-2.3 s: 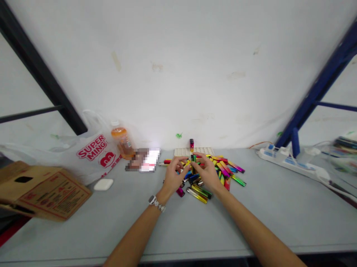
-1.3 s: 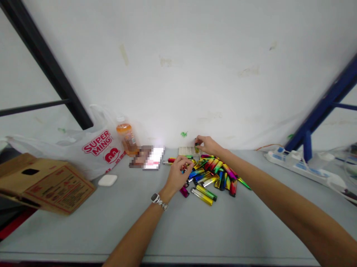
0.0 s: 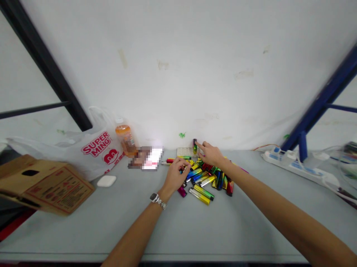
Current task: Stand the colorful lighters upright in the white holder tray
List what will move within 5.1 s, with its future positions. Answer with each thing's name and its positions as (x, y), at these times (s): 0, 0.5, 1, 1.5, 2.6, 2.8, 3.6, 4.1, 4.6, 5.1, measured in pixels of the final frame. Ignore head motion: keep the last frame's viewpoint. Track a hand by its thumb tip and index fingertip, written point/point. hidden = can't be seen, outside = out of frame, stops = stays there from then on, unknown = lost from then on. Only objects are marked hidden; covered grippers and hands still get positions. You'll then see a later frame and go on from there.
left hand: (190, 165)/(190, 167) (176, 162)/(177, 160) (189, 168)/(192, 167) (190, 167)/(191, 161) (198, 170)/(200, 167) (198, 168)/(201, 167) (199, 168)/(203, 165) (200, 169)/(203, 166) (199, 169)/(202, 166) (199, 170)/(200, 169)
right hand: (199, 152)/(196, 142) (193, 156)/(191, 152) (202, 165)/(197, 163) (200, 163)/(197, 162) (198, 162)/(198, 170) (198, 162)/(199, 172) (200, 162)/(197, 169) (199, 162)/(198, 169) stops

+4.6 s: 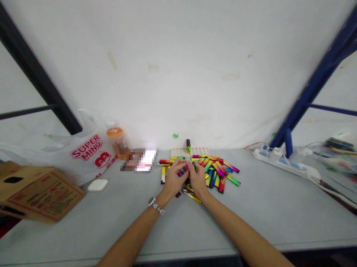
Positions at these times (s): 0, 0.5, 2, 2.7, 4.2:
green metallic lighter: hidden hidden (190, 164) (189, 153) (188, 150)
left hand: (190, 169)/(193, 165) (191, 170)/(192, 169) (187, 167)/(189, 164) (183, 163)/(184, 162) (171, 158)/(171, 162)
right hand: (188, 162)/(188, 170) (189, 163)/(188, 172) (185, 165)/(187, 164) (191, 150)/(190, 148) (191, 155)/(188, 147)

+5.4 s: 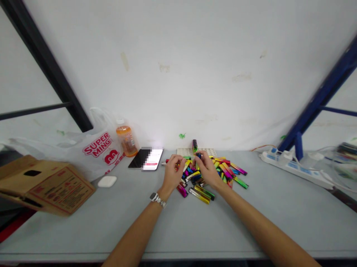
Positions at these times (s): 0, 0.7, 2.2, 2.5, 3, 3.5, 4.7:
blue metallic lighter: (198, 156) (198, 166) (197, 167) (197, 166) (197, 166) (199, 166) (191, 145)
left hand: (185, 160)/(186, 164) (195, 167)/(196, 171) (196, 167)/(196, 171) (195, 167)/(196, 171) (196, 167)/(196, 171) (195, 173)/(196, 169) (189, 166)/(189, 167)
right hand: (196, 158)/(194, 156) (197, 164)/(199, 174) (197, 164)/(199, 173) (197, 165)/(199, 173) (196, 164)/(197, 173) (194, 170)/(196, 167) (193, 142)/(190, 141)

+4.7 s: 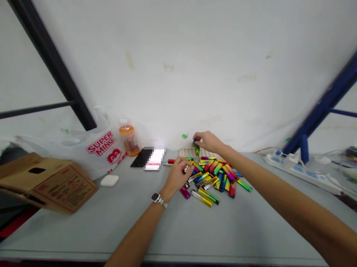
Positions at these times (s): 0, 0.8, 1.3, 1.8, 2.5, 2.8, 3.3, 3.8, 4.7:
gold metallic lighter: hidden hidden hidden hidden hidden hidden hidden (187, 161) (199, 167)
left hand: (193, 167)/(193, 168) (190, 167)/(190, 169) (191, 166)/(189, 169) (191, 166)/(190, 169) (189, 166)/(190, 169) (188, 166)/(189, 168) (178, 165)/(181, 164) (174, 163)/(180, 163) (198, 171)/(201, 174)
right hand: (196, 142)/(193, 141) (195, 142)/(192, 141) (194, 142)/(191, 142) (195, 141)/(192, 141) (197, 145)/(192, 140) (197, 144)/(194, 141) (193, 166)/(187, 162) (188, 165)/(188, 165) (202, 166)/(204, 176)

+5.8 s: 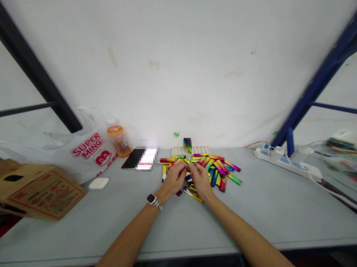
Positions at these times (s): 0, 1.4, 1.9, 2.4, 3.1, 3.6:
gold metallic lighter: (189, 165) (189, 165) (189, 168) (183, 145) stops
left hand: (187, 168)/(189, 174) (188, 168)/(190, 171) (192, 169)/(190, 168) (185, 145)/(184, 140) (185, 143)/(187, 140) (182, 146)/(187, 139)
right hand: (190, 164)/(193, 174) (191, 164)/(192, 172) (189, 168)/(191, 166) (196, 160)/(197, 159) (193, 162)/(193, 166) (192, 164)/(193, 167)

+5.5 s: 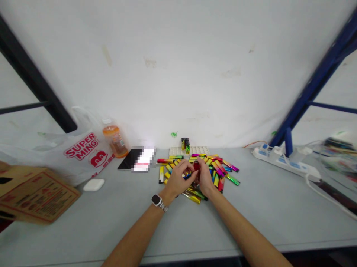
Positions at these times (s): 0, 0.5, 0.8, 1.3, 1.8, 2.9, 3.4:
left hand: (195, 171)/(193, 172) (195, 168)/(193, 164) stops

